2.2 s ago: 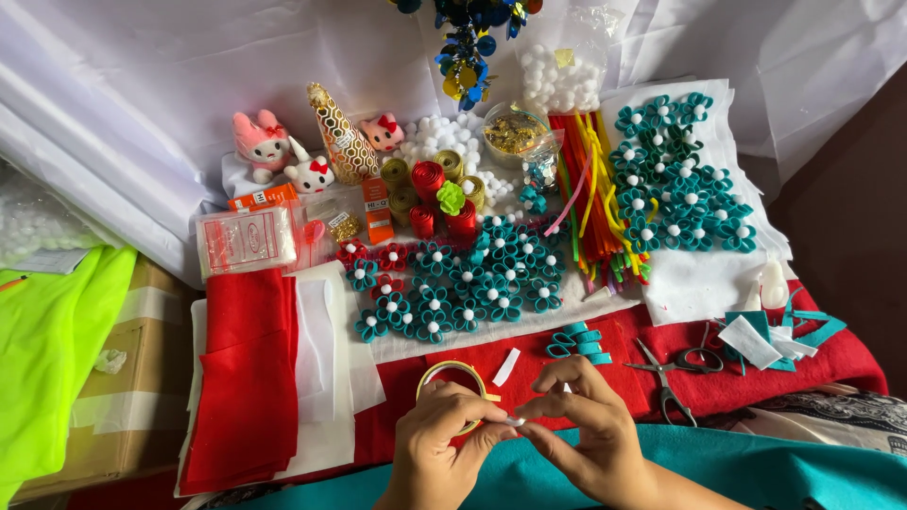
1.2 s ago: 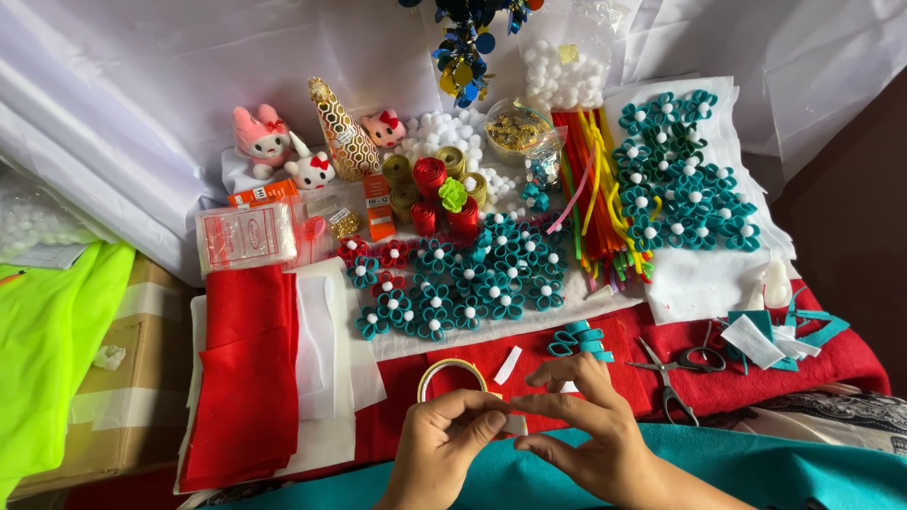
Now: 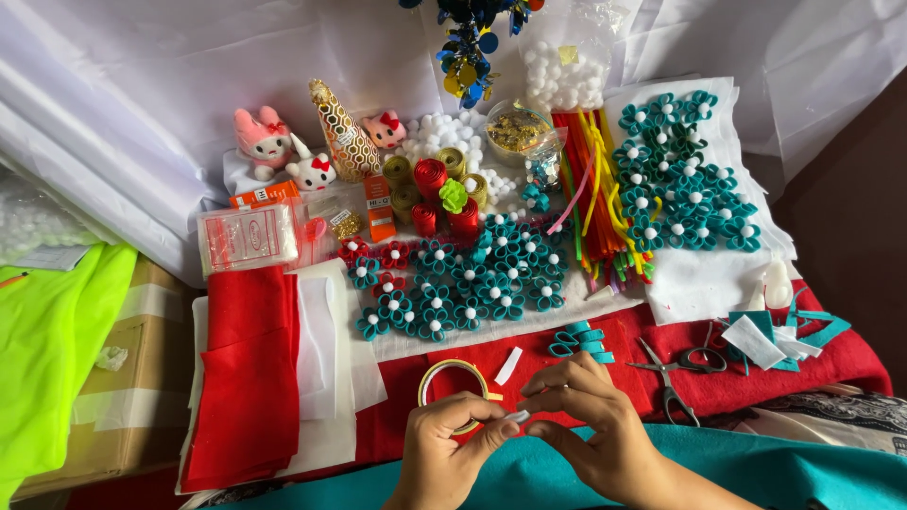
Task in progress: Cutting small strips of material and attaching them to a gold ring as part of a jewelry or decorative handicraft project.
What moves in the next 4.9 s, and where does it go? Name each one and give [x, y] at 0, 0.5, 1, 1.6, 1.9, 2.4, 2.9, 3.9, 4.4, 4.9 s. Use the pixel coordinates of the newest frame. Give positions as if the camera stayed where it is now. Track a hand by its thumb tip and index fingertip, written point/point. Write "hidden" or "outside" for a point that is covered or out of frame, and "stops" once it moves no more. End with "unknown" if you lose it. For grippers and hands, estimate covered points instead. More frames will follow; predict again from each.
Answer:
white felt loop: [516, 417] [518, 418] [519, 422] [518, 422] [517, 415] [557, 391] [574, 399] hidden hidden hidden
white felt strip: [509, 366] [509, 366] [509, 366] [509, 366] [509, 366] [509, 366] [509, 366] [493, 355] [504, 392] [519, 397]
left hand: [520, 425]/[515, 419] [524, 430]/[516, 420] [519, 430]/[514, 420] [532, 435]/[523, 422] [525, 424]/[516, 415] [510, 410]/[507, 405] [447, 396]/[441, 391] [474, 396]/[469, 386] [503, 390]/[495, 365] [514, 416]/[512, 370]
right hand: [526, 428]/[522, 413] [520, 424]/[525, 417] [521, 442]/[522, 426] [525, 427]/[533, 429] [526, 428]/[528, 396] [566, 396]/[569, 395] [580, 403]/[580, 399] [514, 363]/[518, 362] [522, 418]/[508, 401] [519, 415]/[526, 401]

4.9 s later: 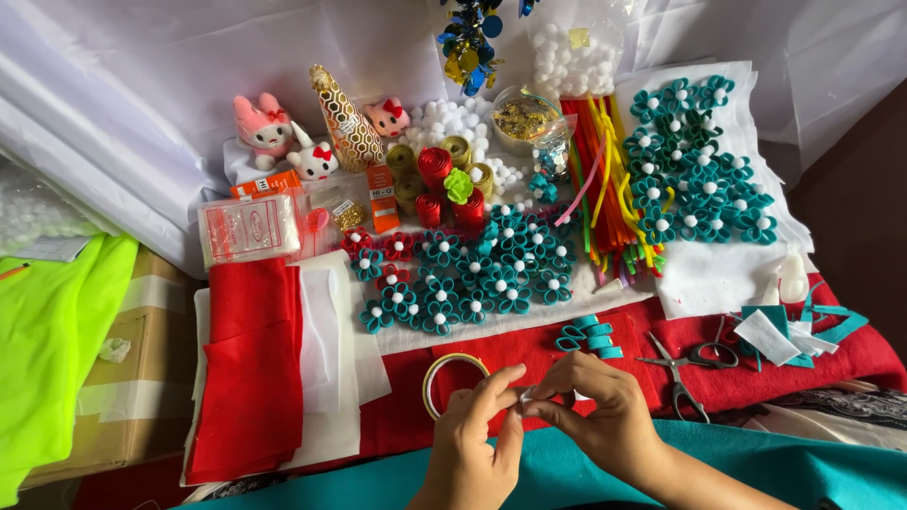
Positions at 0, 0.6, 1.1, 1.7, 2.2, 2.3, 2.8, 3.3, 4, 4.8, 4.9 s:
white felt strip: [524, 399] [520, 406] [521, 409] [508, 402] [459, 390] [459, 391] [460, 393] [478, 396] [488, 393] [494, 398] [494, 400]
left hand: [519, 414]/[516, 367] [525, 414]/[513, 369] [523, 418]/[517, 373] [508, 404]/[487, 359] [459, 396]/[439, 352] [461, 398]/[441, 352] [469, 400]/[442, 356] [489, 402]/[457, 359] [496, 400]/[466, 359] stops
right hand: [524, 414]/[531, 400] [537, 404]/[527, 402] [535, 410]/[528, 409] [527, 401]/[519, 398] [473, 403]/[479, 399] [469, 405]/[478, 403] [493, 381]/[485, 382] [503, 385]/[492, 383] [510, 388]/[511, 351] [508, 400]/[502, 392] [506, 402]/[499, 392]

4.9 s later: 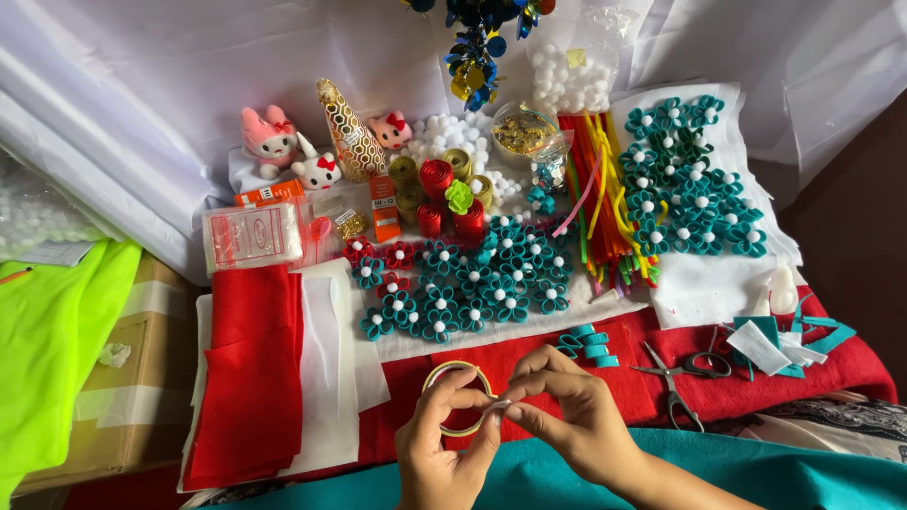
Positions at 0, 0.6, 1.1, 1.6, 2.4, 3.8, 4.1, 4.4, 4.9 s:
white felt strip: [497, 405] [503, 401] [505, 406] [505, 412] [511, 416] [516, 405] [522, 416] [553, 378] [577, 412]
left hand: [499, 410]/[472, 369] [493, 410]/[465, 367] [499, 410]/[474, 362] [509, 419]/[484, 371] [510, 419]/[480, 372] [512, 415]/[481, 363] [521, 424]/[487, 366] [519, 421]/[484, 358] [530, 433]/[517, 396]
right hand: [507, 410]/[500, 400] [517, 403]/[503, 399] [517, 409]/[513, 410] [524, 416]/[522, 411] [521, 423]/[513, 416] [531, 426]/[533, 385] [527, 429]/[527, 411] [558, 388]/[555, 383] [581, 413]/[584, 414]

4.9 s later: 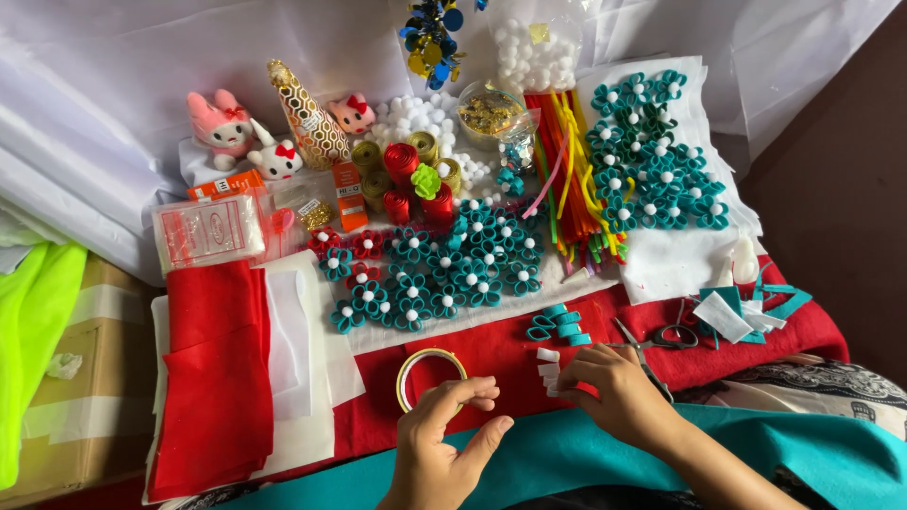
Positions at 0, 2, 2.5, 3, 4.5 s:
yellow tape roll: [432, 385] [376, 398] [374, 398] [385, 389] [364, 394]
left hand: [507, 417]/[493, 382] [404, 429]/[378, 354] [405, 426]/[372, 352] [413, 418]/[383, 346] [445, 404]/[438, 406]

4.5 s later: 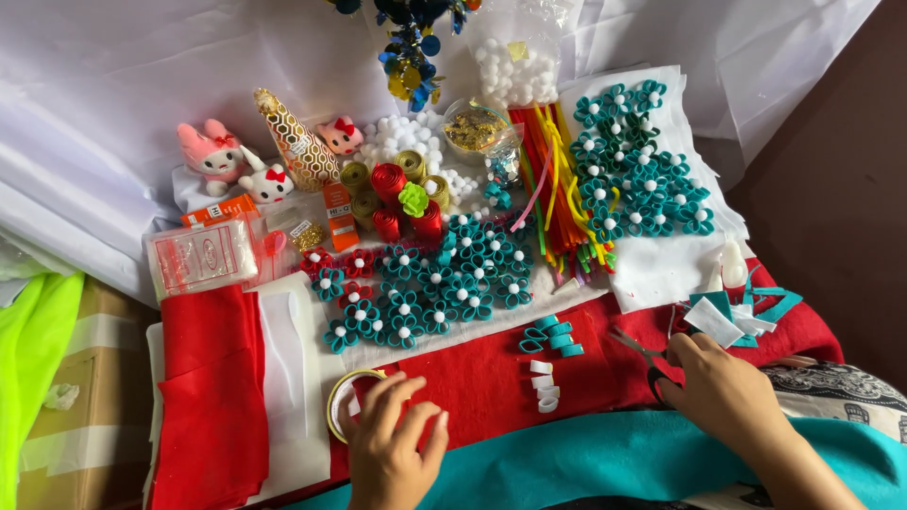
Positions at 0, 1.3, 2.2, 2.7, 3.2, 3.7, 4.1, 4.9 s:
black-handled scissors: [655, 361] [632, 357] stops
white felt loop: [540, 367] hidden [504, 389] [504, 389] [500, 392] stops
teal felt loop: [530, 346] [533, 348] [493, 387] [495, 386] [494, 382] stops
left hand: [443, 414]/[436, 416] [524, 354]/[522, 354] [498, 415]/[487, 389] [511, 392]/[491, 363] [512, 406]/[481, 364] [503, 402]/[488, 366] [500, 396]/[488, 384] [496, 401]/[483, 382]
right hand: [657, 382]/[674, 361] [567, 349]/[565, 346] [510, 398]/[514, 395] [536, 360]/[548, 362] [523, 375]/[507, 377] [507, 389]/[504, 380] [510, 376]/[492, 374] [657, 301]/[647, 271]

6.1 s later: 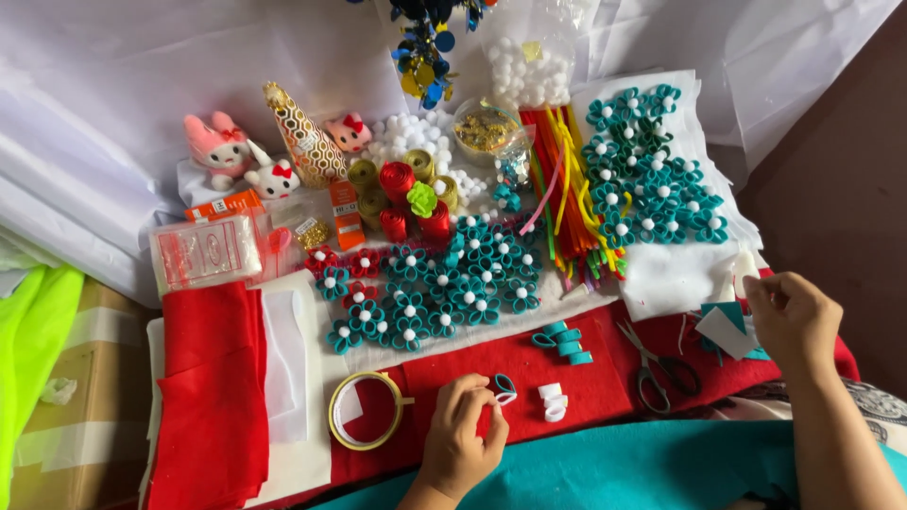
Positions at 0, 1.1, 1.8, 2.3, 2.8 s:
yellow tape roll: [366, 409] [366, 410] [392, 415] [420, 433] [476, 447]
black-handled scissors: [652, 368] [653, 371] [657, 369] [700, 378] [620, 378]
left hand: [495, 405]/[492, 403] [410, 432]/[386, 422] [419, 452]/[406, 447] [459, 458]/[442, 459] [513, 481]/[492, 483]
right hand: [752, 283]/[755, 297] [657, 398]/[683, 382] [663, 392]/[690, 368] [695, 406]/[722, 375] [583, 393]/[590, 350]

